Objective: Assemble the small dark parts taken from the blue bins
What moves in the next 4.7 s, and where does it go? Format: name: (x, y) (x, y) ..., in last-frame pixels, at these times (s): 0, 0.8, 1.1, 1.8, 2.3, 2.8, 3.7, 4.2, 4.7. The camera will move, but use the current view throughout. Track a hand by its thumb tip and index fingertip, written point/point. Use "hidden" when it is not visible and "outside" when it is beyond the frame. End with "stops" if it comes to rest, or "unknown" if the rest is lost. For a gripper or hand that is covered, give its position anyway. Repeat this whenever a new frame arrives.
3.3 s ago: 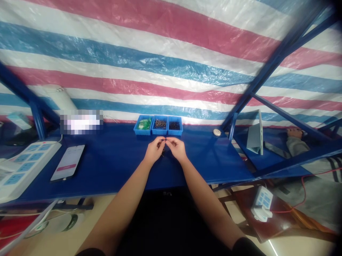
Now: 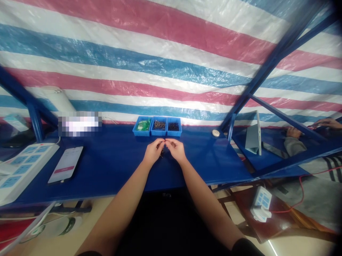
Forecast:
small dark part: (165, 141) (165, 141) (165, 141) (165, 141) (164, 141) (165, 141) (165, 141) (165, 133) hidden
left hand: (164, 143)/(166, 143) (164, 144)/(165, 144) (164, 143)/(165, 144) (164, 143)/(165, 144) (164, 143)/(165, 144) (164, 144)/(165, 143) (160, 141)/(160, 142) (159, 141)/(159, 141) (154, 141)/(155, 140)
right hand: (167, 143)/(166, 140) (167, 143)/(166, 140) (167, 143)/(166, 140) (167, 143)/(166, 140) (167, 143)/(166, 140) (167, 143)/(166, 140) (166, 142)/(164, 143) (166, 134)/(164, 133) (163, 148)/(161, 147)

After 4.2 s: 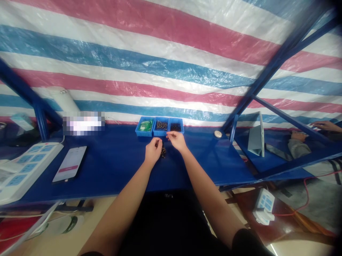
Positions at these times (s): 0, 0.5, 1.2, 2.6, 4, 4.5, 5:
right hand: (169, 134)/(166, 133) (165, 149)/(163, 147) (169, 142)/(170, 143) (168, 144)/(167, 141) stops

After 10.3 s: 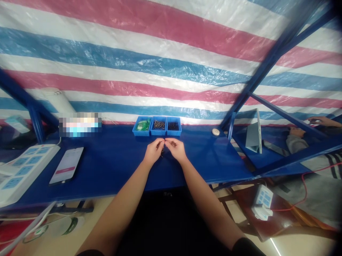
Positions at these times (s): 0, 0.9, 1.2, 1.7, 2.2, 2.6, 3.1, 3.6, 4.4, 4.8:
small dark part: (165, 140) (164, 140) (164, 140) (163, 129) hidden hidden hidden hidden hidden hidden
left hand: (164, 143)/(165, 143) (164, 143)/(166, 143) (161, 141)/(162, 140) (157, 140)/(158, 139) (155, 140)/(155, 139) (162, 142)/(163, 140) (164, 142)/(164, 142) stops
right hand: (166, 143)/(166, 140) (166, 143)/(165, 139) (166, 143)/(165, 140) (164, 129)/(162, 127) (161, 142)/(160, 141) (166, 141)/(164, 141) stops

